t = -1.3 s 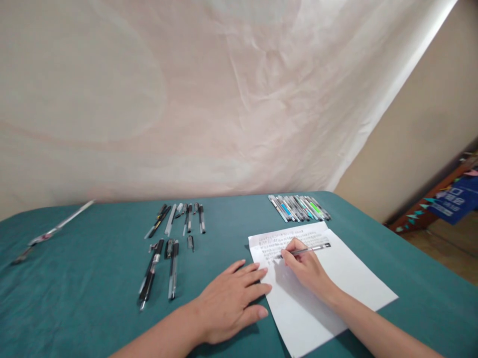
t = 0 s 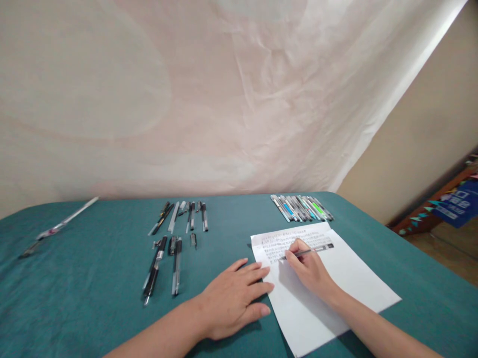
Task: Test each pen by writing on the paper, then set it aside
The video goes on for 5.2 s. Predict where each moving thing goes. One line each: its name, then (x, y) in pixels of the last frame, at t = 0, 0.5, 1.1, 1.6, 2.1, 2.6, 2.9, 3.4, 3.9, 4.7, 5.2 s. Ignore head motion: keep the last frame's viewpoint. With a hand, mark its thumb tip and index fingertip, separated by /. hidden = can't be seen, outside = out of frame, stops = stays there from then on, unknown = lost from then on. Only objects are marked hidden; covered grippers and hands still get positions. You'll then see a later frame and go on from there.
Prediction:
clear gel pen with black grip: (306, 253) (307, 253) (307, 252) (297, 254) (173, 255) (172, 260) (197, 246) (250, 264) (262, 264) (252, 269) (252, 280)
clear pen cap with black clip: (193, 240) (193, 240) (193, 240) (193, 240) (193, 240) (190, 246) (207, 235) (242, 248) (234, 242) (239, 247) (241, 249)
right hand: (288, 252)/(292, 259) (288, 252)/(293, 260) (289, 252)/(293, 261) (275, 245)/(268, 246) (192, 253)/(185, 237) (193, 254)/(186, 243) (213, 237)/(206, 230) (248, 253)/(242, 248) (256, 247)/(244, 247) (245, 257)/(247, 257) (243, 262)/(244, 264)

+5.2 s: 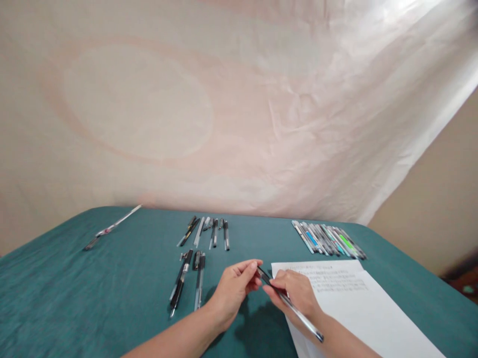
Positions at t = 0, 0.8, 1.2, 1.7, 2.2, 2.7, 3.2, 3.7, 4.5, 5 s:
clear gel pen with black grip: (293, 306) (279, 268) (281, 258) (355, 237) (353, 240) (355, 247) stops
clear pen cap with black clip: (264, 273) (252, 260) (255, 255) (347, 224) hidden hidden hidden hidden hidden hidden
clear gel pen with black grip: (199, 281) (199, 281) (199, 281) (199, 281) (199, 281) (199, 281) (198, 285) (220, 279) (242, 277) (254, 258)
left hand: (259, 264)/(265, 265) (249, 256)/(249, 253) (254, 258)/(250, 252) (255, 259)/(252, 255) (255, 263)/(252, 256) (268, 303)/(273, 292) (285, 345)/(299, 345) (280, 333)/(291, 332) (274, 326)/(284, 323) (257, 272)/(248, 251)
right hand: (268, 288)/(269, 290) (280, 275)/(277, 273) (295, 262)/(293, 264) (362, 245)/(362, 248) (368, 248)/(365, 249) (269, 250)/(262, 247) (198, 299)/(188, 300) (228, 301)/(222, 305) (249, 283)/(245, 280) (250, 261)/(250, 259)

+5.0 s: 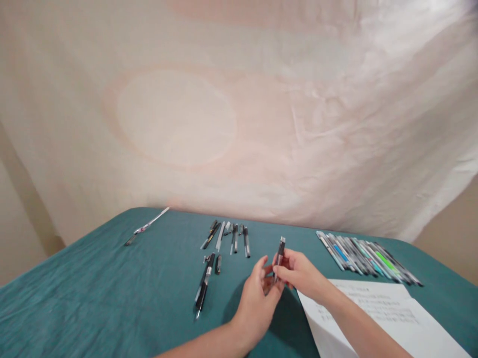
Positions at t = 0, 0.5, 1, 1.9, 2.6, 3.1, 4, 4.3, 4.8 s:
clear gel pen with black grip: (278, 266) (285, 277) (287, 274) (285, 278) (292, 291) (287, 281) stops
small pen tip cone: hidden hidden hidden hidden hidden (272, 265) (307, 237) (308, 249) (308, 255)
left hand: (282, 282)/(271, 258) (289, 290)/(290, 278) (290, 291)/(290, 279) (288, 295)/(288, 289) (295, 313)/(297, 306) (289, 298)/(290, 292) (288, 289)/(290, 285) stops
right hand: (274, 269)/(274, 267) (307, 232)/(306, 236) (315, 227)/(314, 231) (265, 273)/(263, 275) (224, 277)/(222, 278) (265, 265)/(263, 267) (311, 244)/(304, 237) (312, 251)/(302, 240) (311, 257)/(300, 246)

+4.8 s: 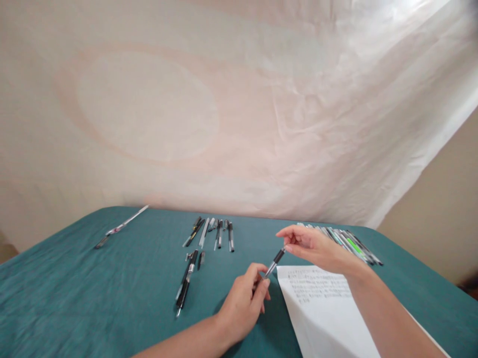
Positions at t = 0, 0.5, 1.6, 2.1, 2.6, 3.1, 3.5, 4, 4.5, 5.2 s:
clear gel pen with black grip: (269, 271) (264, 267) (261, 264) (261, 268) (261, 268) (259, 268) (302, 239) (340, 290) (349, 294) (349, 294)
small pen tip cone: (285, 246) hidden (271, 234) (271, 235) (271, 237) (264, 234) (281, 256) (305, 287) (316, 296) (316, 295)
left hand: (268, 280)/(270, 277) (265, 274)/(267, 271) (265, 272)/(265, 270) (265, 274)/(265, 269) (265, 278)/(264, 277) (265, 274)/(262, 271) (286, 319)/(291, 305) outside/(307, 327) outside/(307, 326) (299, 356)/(307, 326)
right hand: (288, 247)/(279, 238) (274, 239)/(278, 246) (273, 236)/(264, 234) (271, 237)/(265, 238) (270, 239)/(264, 241) (267, 251)/(257, 240) (287, 241)/(281, 233) (314, 291)/(312, 289) (321, 289)/(327, 301) (322, 289)/(326, 301)

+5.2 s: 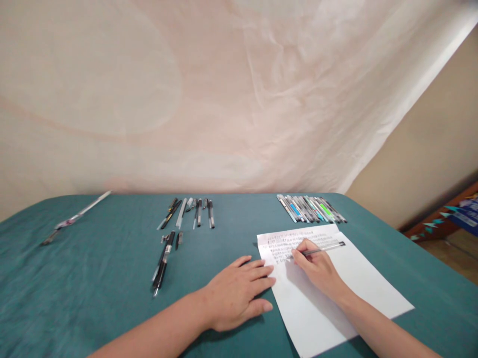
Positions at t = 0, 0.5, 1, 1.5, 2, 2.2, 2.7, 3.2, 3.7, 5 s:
clear gel pen with black grip: (317, 251) (317, 251) (316, 252) (317, 251) (317, 252) (317, 252) (320, 251) (308, 275) (302, 277) (302, 278)
clear pen cap with black clip: (178, 240) (178, 240) (178, 240) (178, 240) (178, 240) (178, 240) (178, 240) (196, 240) (214, 240) (259, 243)
small pen tip cone: (290, 257) (289, 257) (289, 259) (289, 258) (290, 260) (290, 260) (288, 252) (276, 248) (274, 256) (274, 254)
right hand: (295, 251)/(298, 260) (294, 252)/(297, 260) (295, 253)/(298, 261) (295, 253)/(299, 262) (295, 252)/(299, 261) (295, 253)/(300, 262) (295, 250)/(297, 255) (293, 265)/(283, 256) (292, 273)/(286, 270) (289, 273)/(274, 261)

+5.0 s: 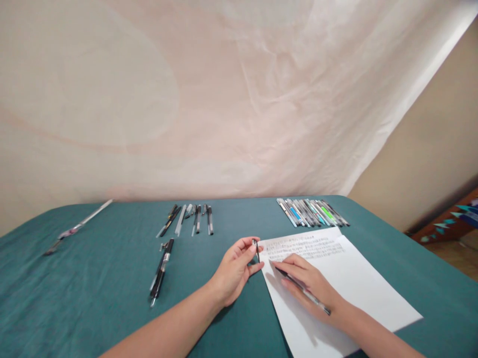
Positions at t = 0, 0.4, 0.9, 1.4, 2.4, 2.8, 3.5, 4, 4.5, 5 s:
clear gel pen with black grip: (300, 287) (300, 289) (300, 292) (306, 301) (295, 298) (298, 300) (286, 292) (265, 258) (275, 220) (284, 212)
clear pen cap with black clip: (257, 251) (257, 251) (258, 252) (257, 248) (266, 258) (267, 260) (260, 256) (242, 242) (260, 209) (278, 204)
left hand: (258, 247)/(260, 242) (257, 247)/(260, 242) (258, 246)/(260, 242) (255, 246)/(255, 245) (265, 257)/(258, 254) (264, 257)/(257, 259) (257, 250)/(253, 252) (240, 239)/(234, 239) (239, 239)/(233, 234) (242, 242)/(236, 236)
right hand: (288, 283)/(272, 269) (289, 283)/(273, 277) (287, 288)/(270, 285) (295, 294)/(282, 285) (289, 295)/(276, 287) (287, 294)/(276, 284) (283, 293)/(270, 279) (283, 265)/(280, 268) (283, 223)/(285, 230) (287, 221)/(290, 220)

